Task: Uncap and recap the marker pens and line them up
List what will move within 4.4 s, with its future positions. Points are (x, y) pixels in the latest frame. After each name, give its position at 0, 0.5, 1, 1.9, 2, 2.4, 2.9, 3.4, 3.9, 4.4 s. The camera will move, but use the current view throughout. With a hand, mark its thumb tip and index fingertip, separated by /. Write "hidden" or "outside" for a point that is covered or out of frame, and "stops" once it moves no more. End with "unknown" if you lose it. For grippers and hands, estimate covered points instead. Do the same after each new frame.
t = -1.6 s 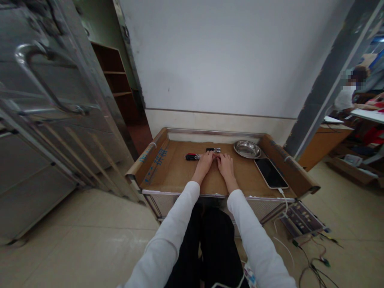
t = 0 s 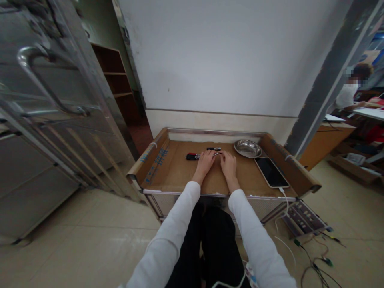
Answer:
black marker pen: (217, 154) (201, 156) (198, 158) (195, 157) (192, 160) stops
left hand: (215, 156)/(216, 154) (204, 156)/(202, 155) (201, 161)/(198, 158) (202, 161)/(200, 157) (205, 160)/(206, 157) (212, 159)/(214, 158) (212, 158)/(213, 158) (213, 158)/(215, 158) (215, 156)/(218, 151) (219, 156)/(220, 152)

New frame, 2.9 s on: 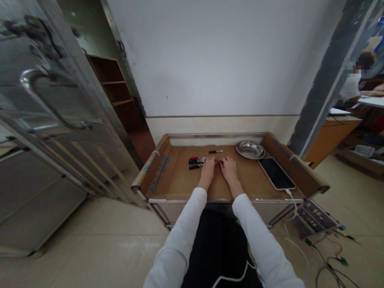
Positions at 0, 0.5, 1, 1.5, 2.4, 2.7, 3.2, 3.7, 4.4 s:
black marker pen: (216, 151) (216, 151) (216, 151) (221, 156) (217, 162) (205, 163) (201, 166) (197, 168) (197, 168)
left hand: (215, 162)/(216, 162) (216, 162)/(218, 162) (218, 160)/(221, 154) (222, 160)/(223, 155) (217, 165)/(218, 160) (209, 165)/(208, 161) (204, 168)/(202, 165) (213, 171)/(215, 166) (214, 172)/(218, 169)
right hand: (222, 163)/(220, 162) (221, 163)/(219, 162) (227, 158)/(225, 158) (226, 159)/(223, 158) (226, 163)/(221, 159) (218, 169)/(220, 152) (222, 169)/(221, 163) (221, 172)/(221, 164) (221, 173)/(221, 166)

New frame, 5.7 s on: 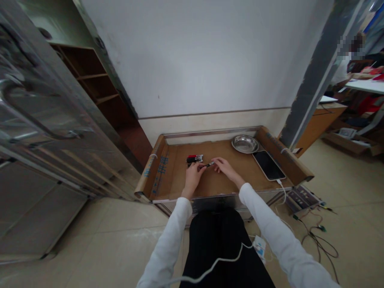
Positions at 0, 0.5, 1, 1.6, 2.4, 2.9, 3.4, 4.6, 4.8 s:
black marker pen: (191, 165) (191, 165) (191, 165) (191, 165) (191, 165) (195, 163) (197, 166) (212, 166) (213, 164)
black marker pen: (206, 166) (215, 154) (214, 160) stops
left hand: (204, 168)/(204, 166) (209, 148)/(208, 144) (209, 161)/(211, 159) (211, 166)/(212, 166) (208, 160)/(210, 160) (197, 170)/(193, 163) (193, 171)/(193, 170) (209, 168)/(209, 166) (209, 168)/(209, 166)
right hand: (214, 160)/(211, 161) (220, 158)/(218, 156) (214, 164)/(212, 162) (220, 165)/(218, 165) (221, 161)/(219, 161) (222, 162)/(219, 162) (221, 161)/(218, 162) (222, 165)/(221, 161) (222, 166)/(221, 161)

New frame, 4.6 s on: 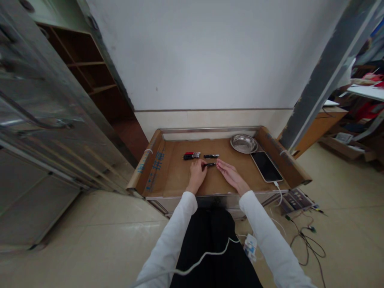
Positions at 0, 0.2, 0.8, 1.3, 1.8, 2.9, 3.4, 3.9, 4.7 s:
black marker pen: (191, 158) (191, 158) (191, 158) (191, 158) (191, 158) (191, 158) (191, 158) (192, 164) (213, 157)
left hand: (205, 166)/(206, 164) (206, 166)/(206, 164) (206, 163)/(209, 162) (209, 164)/(215, 158) (210, 163)/(211, 163) (208, 162)/(207, 163) (202, 161)/(201, 159) (190, 166)/(188, 163) (209, 156)/(205, 148)

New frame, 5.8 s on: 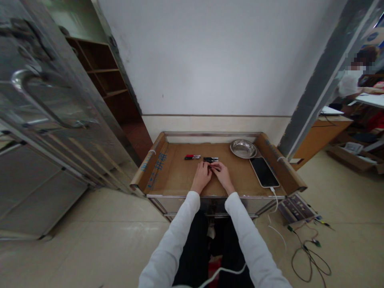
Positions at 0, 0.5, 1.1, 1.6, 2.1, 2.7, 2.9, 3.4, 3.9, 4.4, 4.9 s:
black marker pen: (192, 158) (192, 158) (192, 158) (192, 158) (192, 158) (192, 158) (192, 158) (193, 167) (212, 162) (210, 172) (208, 169)
left hand: (207, 170)/(210, 166) (207, 170)/(209, 169) (210, 169)/(211, 170) (208, 167)/(211, 166) (206, 166)/(207, 166) (197, 166)/(196, 158) (193, 164)/(193, 156) (191, 169)/(192, 167) (213, 161)/(210, 154) (206, 170)/(206, 170) (204, 170)/(207, 168)
right hand: (211, 168)/(212, 165) (213, 172)/(208, 165) (217, 172)/(213, 164) (218, 169)/(215, 168) (218, 168)/(214, 167) (218, 168)/(214, 167) (219, 168)/(214, 168) (216, 165)/(213, 164) (220, 165)/(217, 164) (218, 167)/(218, 164) (211, 173)/(209, 170)

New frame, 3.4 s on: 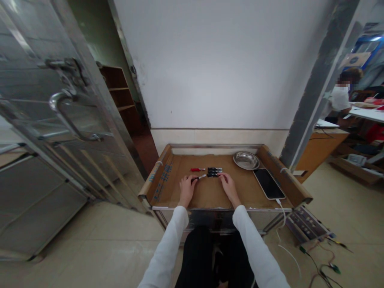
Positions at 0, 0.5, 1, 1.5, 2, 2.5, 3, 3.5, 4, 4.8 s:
red marker pen: (198, 170) (198, 170) (198, 170) (198, 170) (198, 170) (198, 170) (198, 170) (198, 170) (213, 181) (213, 183)
black marker pen: (199, 178) (218, 173) (216, 182) (214, 179) stops
left hand: (196, 180)/(197, 178) (218, 172)/(216, 165) (211, 181)/(211, 181) (209, 181)/(213, 179) (213, 183)/(214, 183) (211, 181)/(210, 182) (204, 178)/(204, 175) (196, 174)/(198, 169) (213, 184)/(213, 173) (209, 184)/(209, 181)
right hand: (221, 176)/(218, 175) (226, 176)/(222, 175) (224, 178)/(223, 175) (217, 184)/(214, 181) (219, 184)/(216, 181) (221, 182)/(219, 182) (223, 182)/(219, 182) (223, 182)/(219, 182) (220, 178)/(217, 180) (225, 180)/(225, 176)

